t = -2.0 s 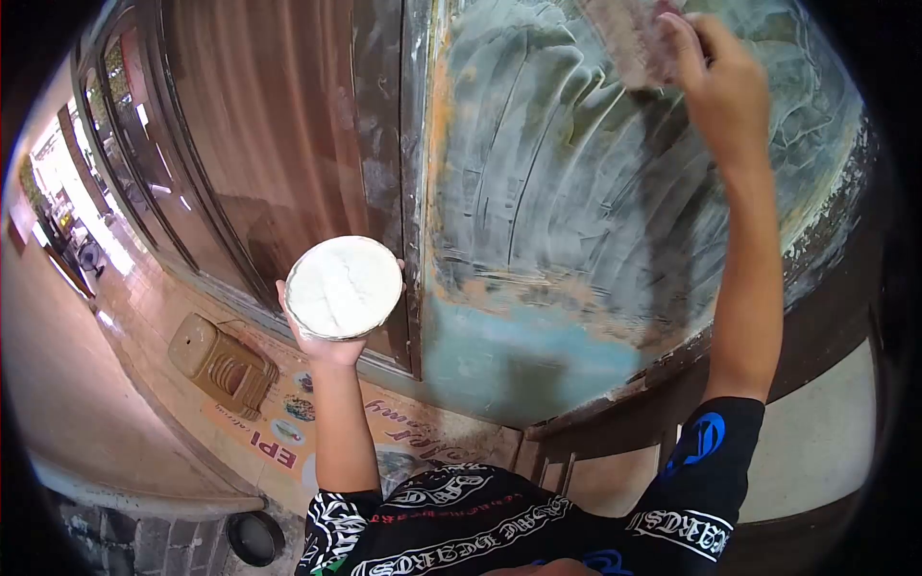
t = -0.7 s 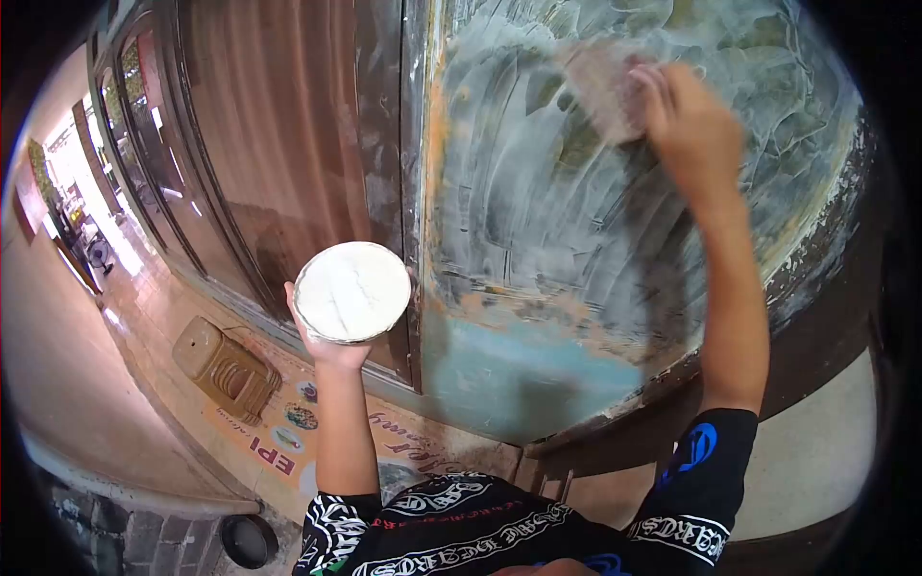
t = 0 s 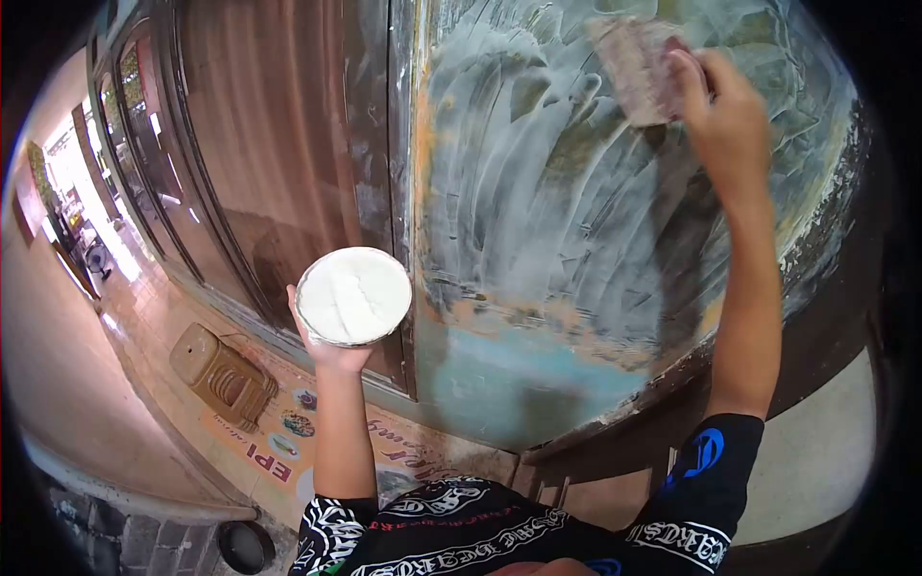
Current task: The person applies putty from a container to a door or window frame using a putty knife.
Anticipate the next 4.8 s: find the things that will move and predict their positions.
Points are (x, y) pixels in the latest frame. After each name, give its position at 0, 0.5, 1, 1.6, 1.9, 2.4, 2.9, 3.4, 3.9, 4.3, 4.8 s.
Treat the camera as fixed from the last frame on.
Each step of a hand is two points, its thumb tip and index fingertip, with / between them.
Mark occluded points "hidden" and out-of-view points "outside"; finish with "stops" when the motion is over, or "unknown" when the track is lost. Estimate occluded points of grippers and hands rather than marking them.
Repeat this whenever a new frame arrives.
round tub of white putty: (353, 297) (370, 298) (368, 294) (381, 300) (417, 339) (402, 377) (356, 397) (358, 392) (423, 396) (446, 398) (450, 399)
putty-smeared red scraper: (640, 69) (530, 194) (545, 270) (762, 84) (501, 311) (429, 315) (401, 332) (442, 337) (458, 385) (481, 386) (490, 384)
left hand: (289, 290)/(336, 258) (304, 287)/(354, 257) (303, 288)/(351, 256) (311, 295)/(365, 260) (353, 315)/(410, 294) (349, 345)/(404, 333) (309, 368)/(367, 356) (306, 370)/(368, 351) (364, 376)/(420, 355) (387, 378)/(444, 355) (391, 380)/(451, 356)
right hand: (676, 58)/(686, 62) (546, 184)/(566, 184) (579, 266)/(588, 264) (800, 94)/(791, 101) (530, 281)/(521, 288) (448, 289)/(446, 301) (425, 317)/(418, 324) (465, 330)/(458, 335) (478, 368)/(471, 358) (505, 365)/(496, 358) (514, 358)/(507, 353)

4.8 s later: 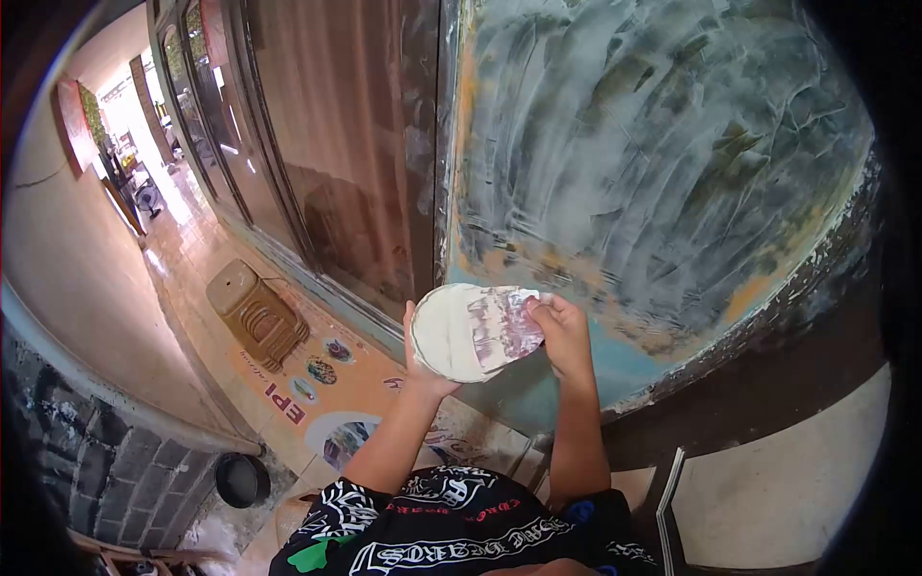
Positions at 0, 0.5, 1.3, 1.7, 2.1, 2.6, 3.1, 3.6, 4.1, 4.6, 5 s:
round tub of white putty: (461, 333) (479, 324) (490, 315) (519, 309) (526, 309) (520, 312) (514, 313) (506, 307) (497, 301) (488, 295) (485, 298)
putty-smeared red scraper: (504, 327) (526, 319) (543, 306) (680, 196) (719, 168) (721, 175) (759, 138) (771, 146) (766, 167) (774, 168) (780, 165)
left hand: (408, 303)/(469, 290) (424, 292)/(489, 281) (439, 282)/(499, 271) (468, 270)/(530, 265) (474, 267)/(540, 264) (465, 272)/(535, 269) (458, 273)/(525, 264) (448, 273)/(514, 264) unknown
right hand: (531, 303)/(526, 299) (552, 296)/(545, 292) (575, 285)/(568, 278) (710, 192)/(714, 190) (753, 159)/(758, 154) (747, 161)/(753, 154) (786, 132)/(789, 129) (799, 146)/(803, 146) (798, 158)/(798, 154) (800, 164)/(802, 160) (810, 159)/(815, 163)

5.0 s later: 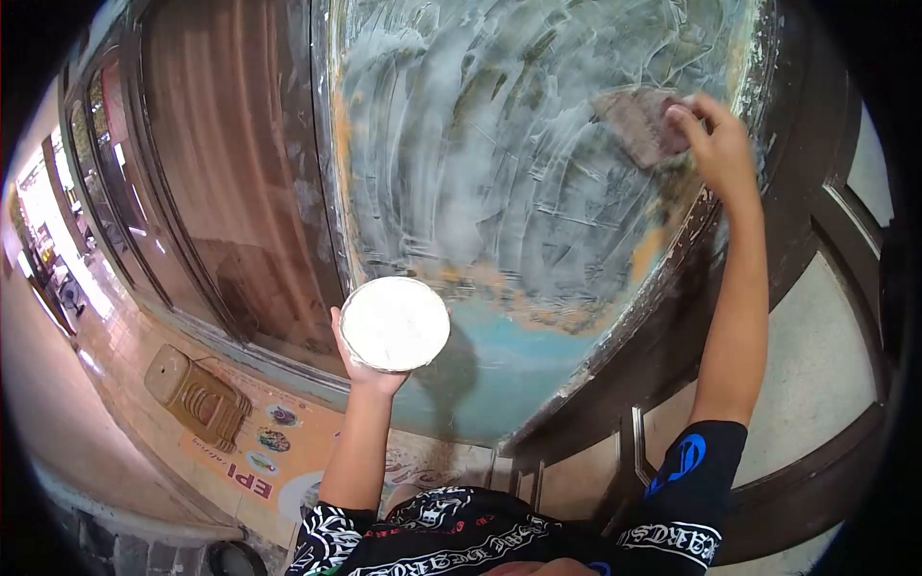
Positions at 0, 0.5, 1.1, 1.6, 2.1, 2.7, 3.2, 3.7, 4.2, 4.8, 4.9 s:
round tub of white putty: (395, 324) (385, 325) (384, 323) (386, 322) (386, 322) (383, 321) (377, 320) (379, 324) (363, 330) (365, 322) (370, 319)
putty-smeared red scraper: (644, 124) (660, 102) (649, 124) (693, 97) (673, 101) (685, 92) (693, 101) (562, 216) (530, 255) (557, 268) (594, 217)
left hand: (332, 308)/(392, 280) (322, 312)/(380, 283) (324, 312)/(375, 283) (323, 312)/(374, 283) (325, 310)/(379, 281) (324, 311)/(373, 285) (316, 310)/(367, 283) (317, 315)/(368, 287) (302, 323)/(346, 295) (307, 313)/(354, 288) (309, 310)/(356, 283)
right hand: (674, 108)/(681, 110) (684, 96)/(684, 96) (680, 116)/(681, 117) (715, 99)/(716, 99) (705, 94)/(706, 100) (710, 90)/(716, 95) (726, 93)/(730, 96) (588, 202)/(600, 200) (545, 254)/(555, 249) (577, 256)/(581, 253) (617, 202)/(622, 198)

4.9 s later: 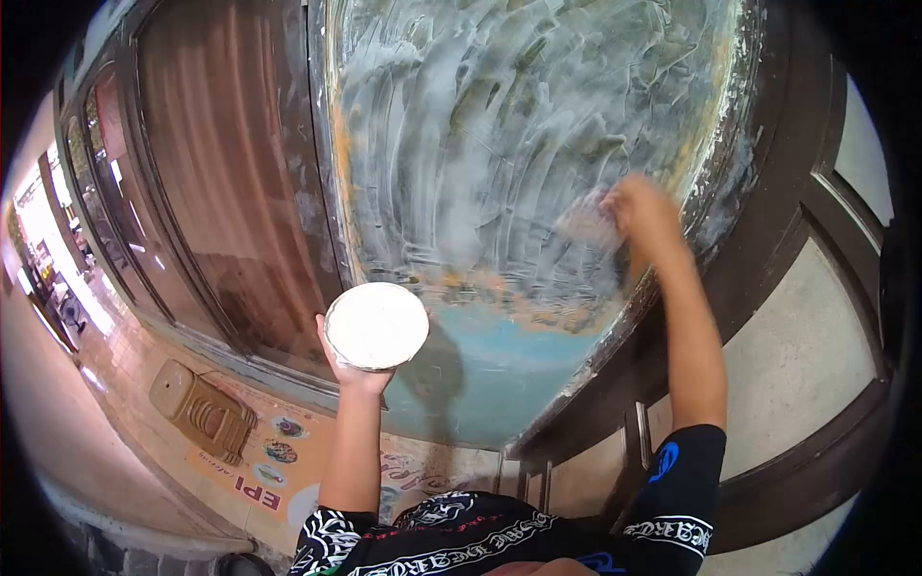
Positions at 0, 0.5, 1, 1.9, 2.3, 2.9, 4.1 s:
round tub of white putty: (376, 325) (380, 330) (363, 332) (378, 323) (399, 334) (363, 341) (334, 322)
putty-smeared red scraper: (589, 217) (540, 277) (563, 260) (640, 157) (538, 242) (405, 319) (379, 311)
left hand: (316, 318)/(362, 291) (321, 323)/(366, 296) (308, 327)/(350, 300) (320, 316)/(368, 288) (338, 318)/(394, 293) (306, 323)/(358, 296) (285, 301)/(337, 281)
right hand: (611, 201)/(615, 198) (556, 271)/(563, 264) (588, 246)/(595, 241) (670, 145)/(674, 141) (571, 234)/(569, 235) (422, 286)/(418, 291) (397, 284)/(404, 270)

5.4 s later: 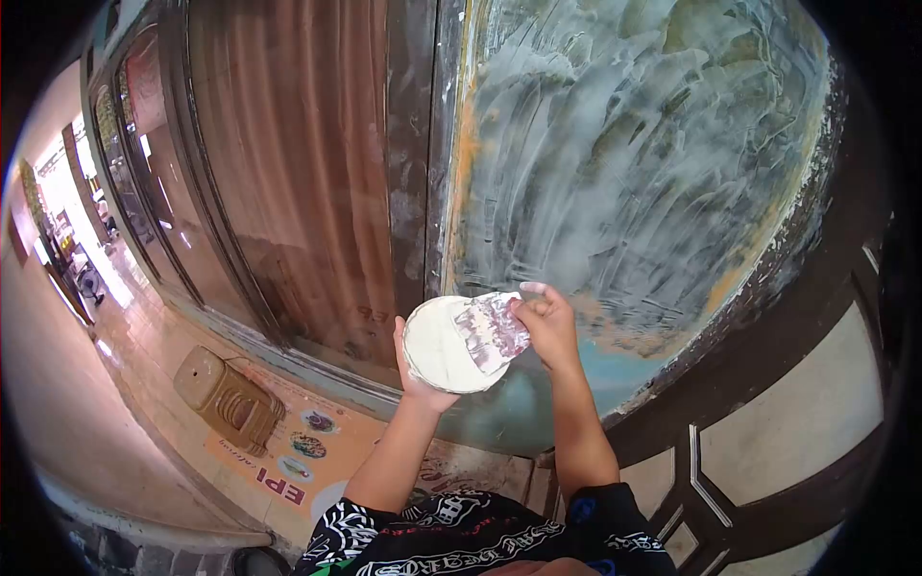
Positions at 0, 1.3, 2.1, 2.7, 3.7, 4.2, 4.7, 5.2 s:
round tub of white putty: (457, 344) (456, 249) (433, 236) (428, 229) (409, 243) (406, 245) (416, 249) (416, 245)
putty-smeared red scraper: (494, 330) (537, 59) outside outside outside outside outside (595, 45)
left hand: (398, 317)/(460, 301) (385, 230)/(452, 201) (364, 225)/(424, 194) (356, 218)/(417, 187) (339, 234)/(398, 205) (334, 237)/(397, 204) (346, 241)/(407, 210) (349, 234)/(411, 203)
right hand: (516, 301)/(521, 284) (559, 22)/(567, 29) outside outside outside outside outside (619, 26)/(620, 23)

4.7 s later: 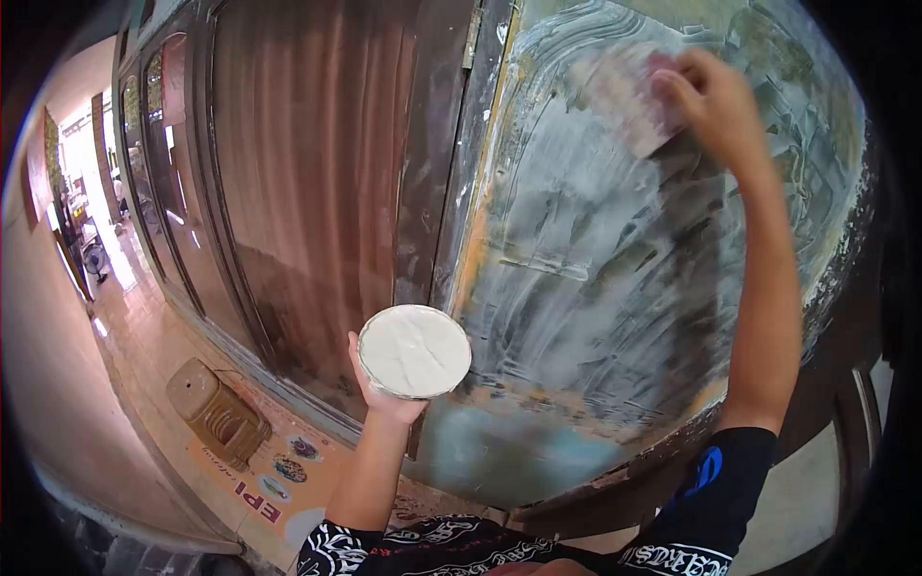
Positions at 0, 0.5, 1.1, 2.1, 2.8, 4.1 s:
round tub of white putty: (413, 351) (414, 350) (407, 353) hidden (366, 370) (423, 415)
putty-smeared red scraper: (631, 96) (624, 171) (615, 126) (510, 204) (579, 175) (719, 164)
right hand: (662, 76)/(672, 75) (654, 154)/(655, 146) (641, 104)/(653, 106) (530, 188)/(541, 180) (604, 173)/(616, 168) (746, 166)/(752, 162)

